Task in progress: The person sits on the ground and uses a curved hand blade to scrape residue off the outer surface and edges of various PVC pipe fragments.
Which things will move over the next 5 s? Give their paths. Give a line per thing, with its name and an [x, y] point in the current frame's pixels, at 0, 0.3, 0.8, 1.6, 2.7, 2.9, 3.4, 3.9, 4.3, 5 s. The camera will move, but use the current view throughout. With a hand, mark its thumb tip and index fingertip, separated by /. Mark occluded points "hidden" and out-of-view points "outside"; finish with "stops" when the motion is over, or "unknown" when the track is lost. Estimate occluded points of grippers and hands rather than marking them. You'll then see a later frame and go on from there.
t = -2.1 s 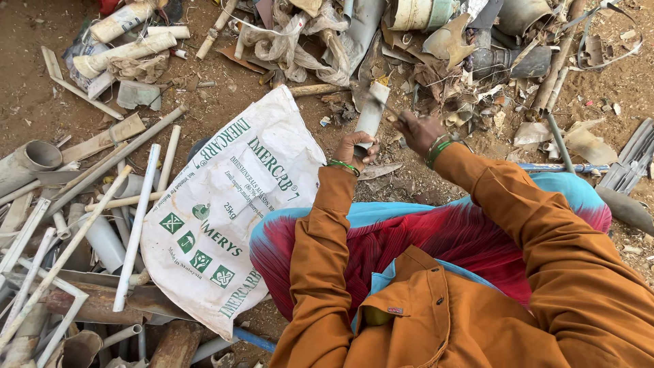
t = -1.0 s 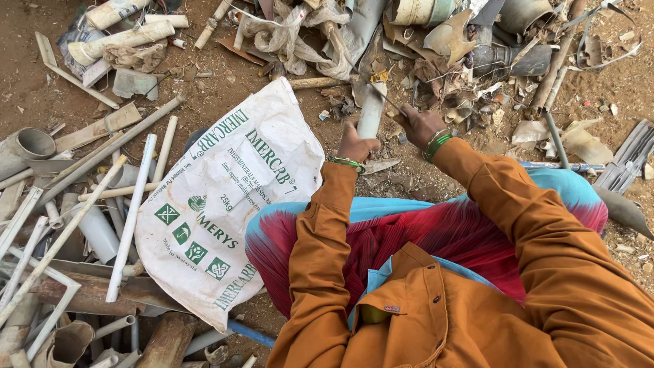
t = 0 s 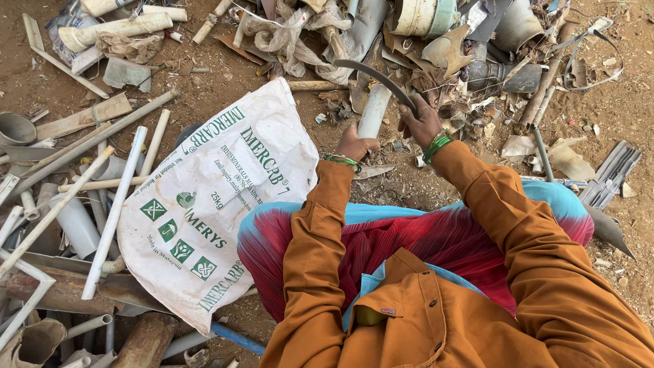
curved sickle with blue handle: [412, 106] [387, 124] [396, 118] [403, 99] [380, 140] [385, 121] [377, 139] [394, 101] [380, 129] [380, 140]
left hand: [377, 145]/[366, 126] [376, 142]/[371, 124] [378, 145]/[371, 126] [370, 143]/[356, 126] [369, 133]/[356, 122] [365, 132]/[354, 122] [365, 132]/[353, 121] [358, 135]/[346, 117] [361, 136]/[347, 121] [370, 133]/[357, 127]
right hand: [401, 106]/[399, 106] [390, 119]/[391, 128] [390, 118]/[393, 123] [393, 114]/[399, 127] [381, 130]/[386, 130] [386, 121]/[388, 129] [377, 127]/[384, 129] [386, 119]/[391, 132] [379, 124]/[382, 127] [383, 127]/[386, 131]

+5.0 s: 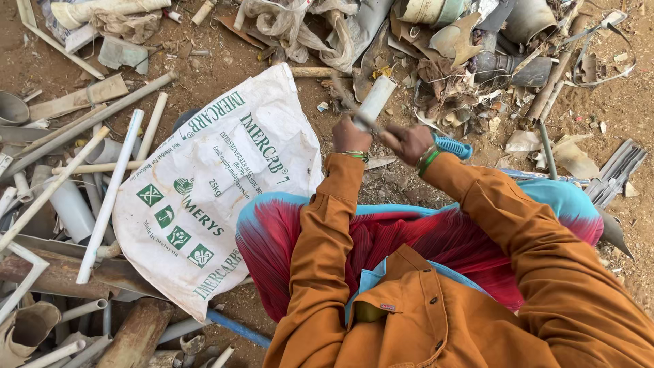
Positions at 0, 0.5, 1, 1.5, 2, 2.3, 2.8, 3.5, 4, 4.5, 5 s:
short grey PVC pipe piece: [374, 102] [376, 106] [376, 102] [374, 102] [378, 104] [380, 105] [381, 97] [385, 99] [379, 98] [387, 100] [382, 90]
curved sickle with blue handle: [383, 132] [385, 137] [395, 100] [380, 123] [401, 102] [400, 106] [393, 112] [405, 90] [395, 104] [402, 94] [399, 94]
left hand: [373, 125]/[360, 118] [369, 129]/[358, 120] [368, 129]/[355, 115] [371, 126]/[356, 114] [370, 127]/[360, 117] [372, 129]/[360, 118] [382, 131]/[368, 117] [380, 128]/[374, 116] [371, 107]/[381, 112] [373, 109]/[383, 117] [370, 104]/[381, 106]
right hand: [387, 118]/[390, 123] [385, 126]/[391, 129] [389, 112]/[391, 112] [387, 114]/[388, 119] [394, 110]/[398, 119] [393, 115]/[398, 118] [390, 115]/[392, 117] [399, 102]/[399, 106] [401, 101]/[400, 107] [399, 99]/[397, 106] [402, 93]/[400, 97]

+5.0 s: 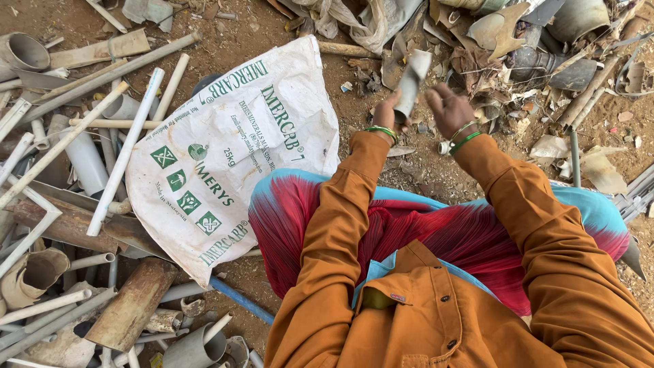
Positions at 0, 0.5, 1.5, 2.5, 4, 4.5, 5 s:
short grey PVC pipe piece: [411, 85] [416, 86] [420, 88] [425, 92] [408, 95] [428, 92] [409, 89]
curved sickle with blue handle: [429, 91] [432, 83] [438, 85] [444, 86] [419, 108] [447, 83] [423, 101]
right hand: [433, 90]/[430, 94] [430, 84]/[425, 95] [429, 93]/[426, 99] [437, 90]/[431, 100] [431, 98]/[427, 112] [439, 90]/[432, 104] [435, 92]/[430, 103]

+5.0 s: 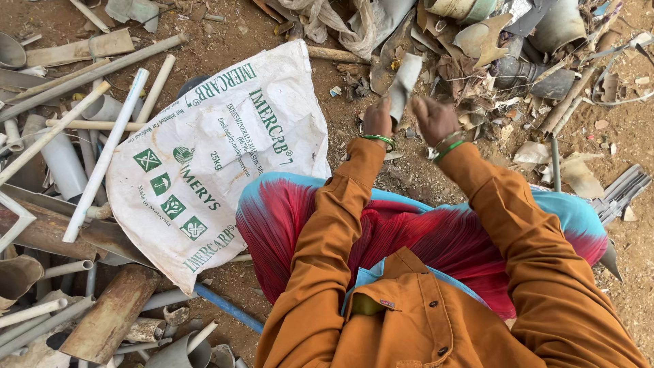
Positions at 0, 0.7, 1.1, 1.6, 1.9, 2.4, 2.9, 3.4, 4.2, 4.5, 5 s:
short grey PVC pipe piece: [402, 88] [408, 84] [417, 90] [411, 96] [415, 98] [407, 93] [415, 96] [413, 93] [418, 98] [417, 102] [401, 103]
curved sickle with blue handle: [416, 100] [425, 88] [443, 75] [417, 105] [431, 93] [425, 96] [429, 97] [439, 93] [439, 87] [442, 84] [411, 111]
left hand: [391, 95]/[400, 104] [393, 98]/[400, 104] [393, 98]/[400, 102] [404, 111]/[404, 107] [409, 112]/[405, 107] [404, 111]/[401, 102] [408, 112]/[400, 99] [408, 115]/[396, 96] [411, 121]/[400, 107] [411, 121]/[400, 105] [395, 111]/[402, 116]
right hand: [428, 91]/[423, 102] [429, 84]/[421, 96] [433, 79]/[430, 93] [419, 96]/[418, 104] [426, 92]/[424, 106] [431, 87]/[426, 103] [427, 94]/[424, 104] [435, 94]/[429, 109] [436, 93]/[427, 112] [437, 92]/[427, 102] [419, 106]/[421, 109]

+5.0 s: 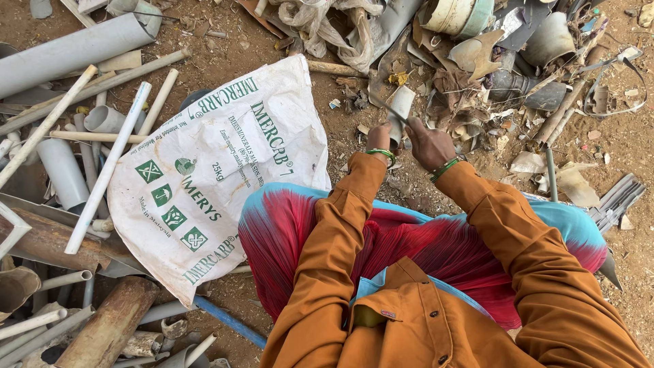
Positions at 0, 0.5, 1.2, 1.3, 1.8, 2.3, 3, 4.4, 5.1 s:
short grey PVC pipe piece: [399, 116] [409, 112] [410, 108] [402, 111] [401, 104] [405, 108] [388, 110] [401, 108] [405, 103]
curved sickle with blue handle: [409, 123] [432, 100] [435, 95] [422, 113] [427, 104] [436, 99] [417, 123] [419, 115] [422, 111]
left hand: [392, 123]/[399, 128] [388, 118]/[398, 124] [386, 114]/[397, 119] [385, 116]/[397, 117] [388, 113]/[390, 112] [390, 112]/[398, 110] [383, 114]/[391, 114] [403, 136]/[398, 127] [402, 132]/[389, 112]
right hand: [417, 118]/[418, 120] [426, 111]/[425, 112] [429, 105]/[425, 108] [421, 112]/[419, 114] [429, 103]/[422, 109] [432, 104]/[427, 114] [421, 111]/[417, 118] [426, 110]/[423, 118] [425, 111]/[426, 126]

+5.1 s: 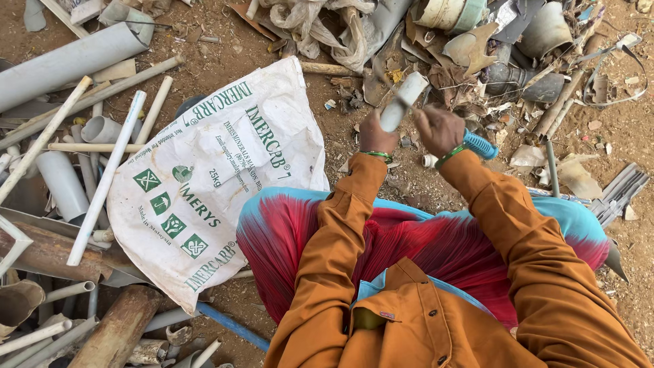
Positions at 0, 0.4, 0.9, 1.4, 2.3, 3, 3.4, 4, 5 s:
curved sickle with blue handle: [417, 111] [429, 101] [401, 137] [431, 98] [429, 98] [434, 90] [423, 105] [394, 133] [428, 107]
left hand: [398, 132]/[384, 113] [396, 134]/[383, 111] [395, 130]/[383, 118] [395, 136]/[381, 121] [395, 134]/[388, 119] [388, 122]/[389, 116] [377, 109]/[396, 118] [371, 112]/[388, 123] [381, 109]/[400, 119]
right hand: [420, 110]/[422, 126] [425, 108]/[422, 122] [412, 122]/[418, 134] [424, 107]/[423, 123] [423, 104]/[421, 122] [432, 95]/[429, 112] [420, 105]/[420, 122] [399, 128]/[400, 132] [428, 106]/[424, 119]

